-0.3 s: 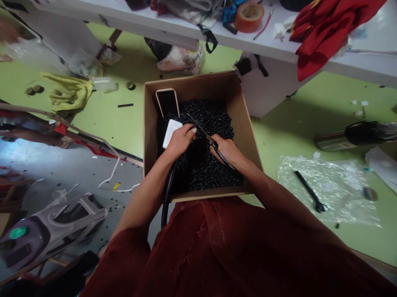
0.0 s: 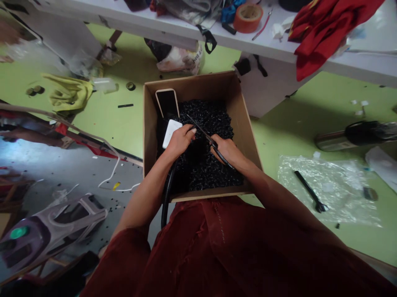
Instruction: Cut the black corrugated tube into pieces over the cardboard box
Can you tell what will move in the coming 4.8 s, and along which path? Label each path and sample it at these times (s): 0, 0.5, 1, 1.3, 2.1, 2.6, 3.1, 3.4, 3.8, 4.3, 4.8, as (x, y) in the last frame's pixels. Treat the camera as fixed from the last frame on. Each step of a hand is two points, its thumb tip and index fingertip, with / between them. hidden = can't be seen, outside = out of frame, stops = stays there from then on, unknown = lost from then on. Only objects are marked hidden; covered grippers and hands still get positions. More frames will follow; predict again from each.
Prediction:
black corrugated tube: (169, 183) (169, 180) (170, 178) (170, 178) (169, 179) (170, 178) (168, 184) (166, 191) (173, 208) (186, 217) (184, 199)
large black scissors: (211, 140) (214, 137) (212, 138) (211, 140) (212, 141) (212, 141) (213, 144) (210, 144) (215, 149) (219, 163) (219, 160)
left hand: (195, 130)/(197, 132) (199, 130)/(201, 127) (195, 129)/(197, 126) (194, 127)/(197, 123) (198, 129)/(200, 128) (198, 130)/(200, 128) (197, 128)/(199, 129) (197, 129)/(196, 135) (199, 133)/(200, 139) (206, 153)/(205, 148) (207, 146)/(207, 149)
right hand: (213, 147)/(209, 144) (215, 144)/(213, 139) (208, 145)/(208, 136) (205, 149)/(207, 137) (203, 150)/(205, 139) (204, 149)/(206, 139) (208, 146)/(206, 140) (207, 147)/(205, 142) (210, 153)/(206, 148) (219, 166)/(213, 161) (220, 163)/(215, 159)

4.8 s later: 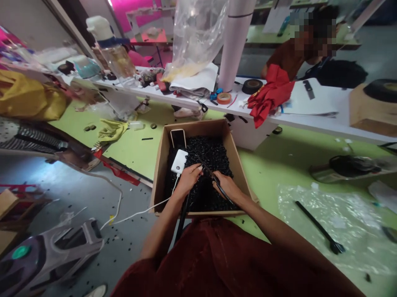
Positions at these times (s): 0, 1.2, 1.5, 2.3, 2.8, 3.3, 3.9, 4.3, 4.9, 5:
black corrugated tube: (184, 208) (183, 207) (184, 201) stops
left hand: (203, 167)/(204, 170) (202, 168)/(203, 169) (201, 168)/(202, 166) (199, 164)/(199, 161) (201, 165)/(202, 162) (203, 166)/(204, 165) (204, 167)/(205, 166) (204, 167)/(205, 166) (202, 168)/(203, 169) (202, 168)/(203, 170)

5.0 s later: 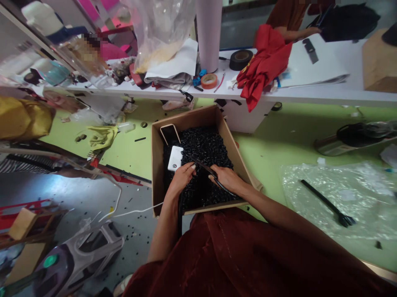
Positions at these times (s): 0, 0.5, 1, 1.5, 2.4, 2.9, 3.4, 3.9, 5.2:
left hand: (196, 166)/(198, 167) (195, 167)/(196, 170) (192, 165)/(192, 162) (192, 166)/(192, 157) (195, 166)/(195, 158) (198, 167)/(200, 163) (198, 166)/(199, 162) (198, 166)/(199, 167) (193, 164)/(194, 161)
right hand: (211, 177)/(211, 174) (212, 177)/(212, 174) (210, 172)/(212, 169) (209, 173)/(210, 165) (207, 178)/(207, 166) (206, 179)/(207, 166) (209, 175)/(208, 170) (211, 176)/(210, 172) (206, 180)/(207, 169)

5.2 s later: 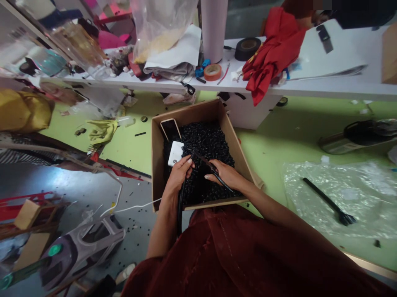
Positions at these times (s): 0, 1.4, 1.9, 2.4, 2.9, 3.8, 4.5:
left hand: (194, 160)/(195, 157) (200, 162)/(200, 169) (199, 162)/(200, 168) (200, 161)/(200, 166) (198, 161)/(198, 161) (191, 158)/(192, 152) (197, 160)/(197, 157)
right hand: (206, 177)/(207, 165) (212, 174)/(211, 170) (213, 173)/(211, 169) (214, 173)/(212, 170) (214, 172)/(212, 170) (209, 169)/(211, 162) (207, 174)/(207, 161)

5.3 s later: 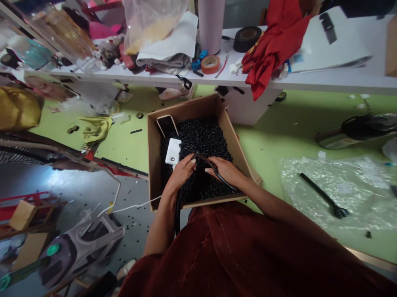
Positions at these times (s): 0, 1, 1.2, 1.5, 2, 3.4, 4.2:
black corrugated tube: (179, 193) (179, 193) (179, 193) (179, 193) (181, 192) (209, 192) (210, 188)
large black scissors: (212, 167) (211, 166) (211, 165) (210, 164) (213, 160) (217, 161) (219, 162)
left hand: (197, 160)/(199, 156) (196, 159)/(197, 154) (196, 159)/(197, 154) (195, 158)/(196, 154) (190, 157)/(195, 157) (204, 155)/(205, 161) (197, 155)/(198, 152)

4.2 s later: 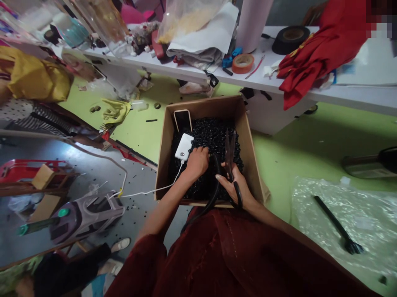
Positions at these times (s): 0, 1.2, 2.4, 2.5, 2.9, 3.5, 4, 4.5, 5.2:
black corrugated tube: (216, 191) (217, 190) (217, 190) (217, 190) (217, 190) (217, 190) (219, 186) (220, 188) (207, 182)
large black scissors: (231, 167) (229, 166) (228, 166) (227, 166) (227, 166) (226, 166) (236, 164) (239, 160) (237, 160)
right hand: (218, 176)/(221, 166) (218, 177)/(220, 167) (218, 176)/(220, 167) (218, 176)/(220, 167) (219, 177)/(220, 167) (218, 176)/(220, 167) (221, 172)/(225, 164) (224, 169)/(226, 161) (223, 167)/(226, 161)

